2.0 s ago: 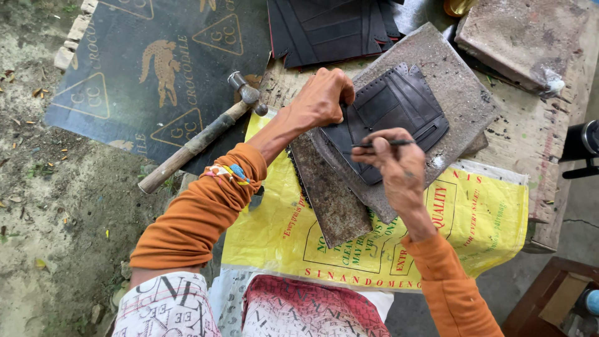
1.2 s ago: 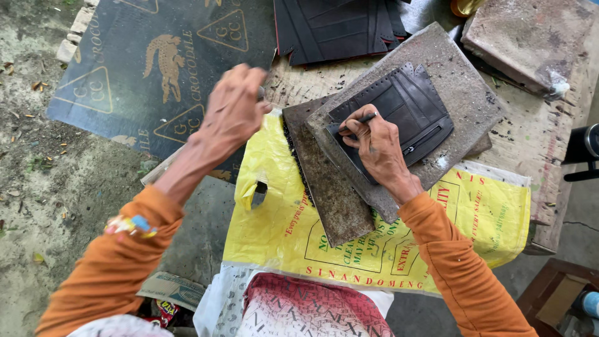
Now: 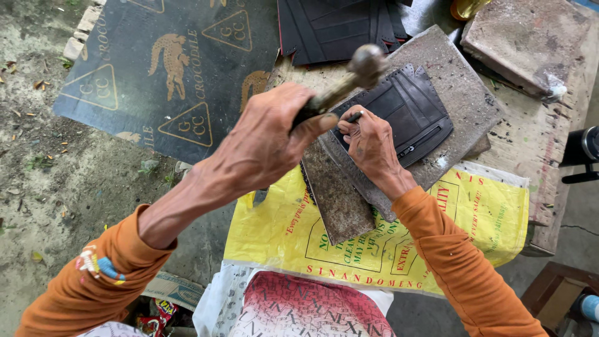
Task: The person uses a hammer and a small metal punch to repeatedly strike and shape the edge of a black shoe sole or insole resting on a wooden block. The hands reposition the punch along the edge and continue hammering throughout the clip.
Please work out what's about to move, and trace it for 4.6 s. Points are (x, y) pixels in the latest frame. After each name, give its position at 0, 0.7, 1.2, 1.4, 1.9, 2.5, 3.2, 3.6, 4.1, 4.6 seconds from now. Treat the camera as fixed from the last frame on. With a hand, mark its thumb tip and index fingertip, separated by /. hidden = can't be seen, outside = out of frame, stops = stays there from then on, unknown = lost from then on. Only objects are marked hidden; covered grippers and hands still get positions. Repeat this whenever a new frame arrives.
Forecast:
ball-peen hammer with wooden handle: (304, 112) (307, 125) (292, 130) (293, 127) (290, 116) (308, 127) (296, 134) (287, 118) (326, 119) (334, 112)
small dark metal punch: (349, 120) (347, 128) (364, 121) (359, 128) (356, 125) (354, 126) (362, 130) (360, 128) (355, 126) (354, 126)
left hand: (329, 123)/(303, 120) (335, 126)/(310, 120) (311, 134)/(291, 130) (314, 130)/(292, 131) (312, 123)/(281, 125) (332, 136)/(311, 129) (317, 135)/(299, 132) (309, 123)/(281, 127) (348, 133)/(324, 128) (363, 118)/(342, 113)
right hand: (343, 120)/(346, 124) (344, 125)/(346, 122) (359, 118)/(354, 123) (354, 125)/(354, 129) (351, 122)/(352, 127) (348, 125)/(346, 118) (360, 126)/(358, 130) (357, 125)/(354, 129) (351, 124)/(353, 128) (350, 129)/(351, 128)

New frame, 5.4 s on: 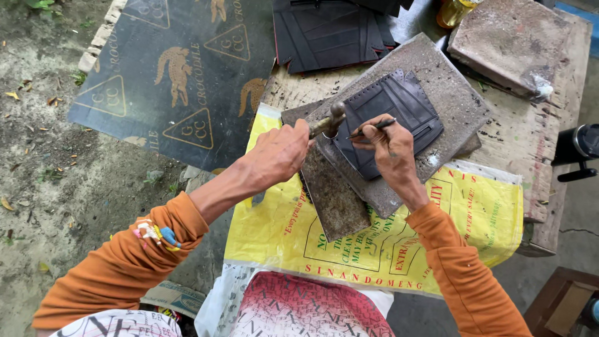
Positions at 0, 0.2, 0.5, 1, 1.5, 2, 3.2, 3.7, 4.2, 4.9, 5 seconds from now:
small dark metal punch: (372, 128) (364, 135) (362, 135) (360, 136) (362, 135) (355, 138) (367, 152) (368, 150) (366, 149) (359, 139) (358, 138)
right hand: (368, 125)/(363, 130) (361, 134)/(356, 137) (357, 135)/(354, 139) (355, 135)/(352, 138) (356, 134)/(351, 137) (354, 134)/(351, 139) (363, 150)/(359, 153) (362, 150)/(359, 152) (359, 146)/(358, 149) (355, 138)/(353, 141) (354, 137)/(351, 140)

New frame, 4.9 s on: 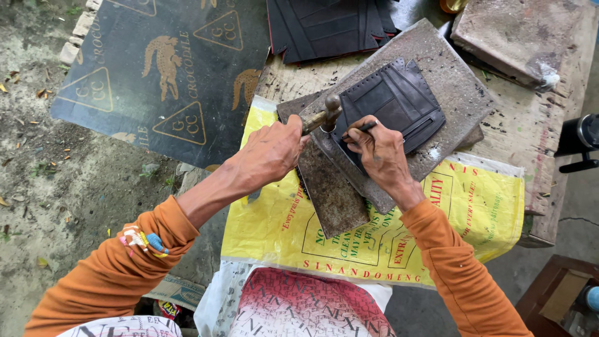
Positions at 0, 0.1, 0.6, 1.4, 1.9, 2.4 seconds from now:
ball-peen hammer with wooden handle: (292, 132) (291, 131) (291, 131) (291, 131) (292, 131) (255, 158)
left hand: (308, 138)/(290, 135) (308, 138)/(289, 135) (306, 138)/(288, 137) (308, 138)/(289, 136) (307, 139)/(288, 136) (273, 157)/(256, 161)

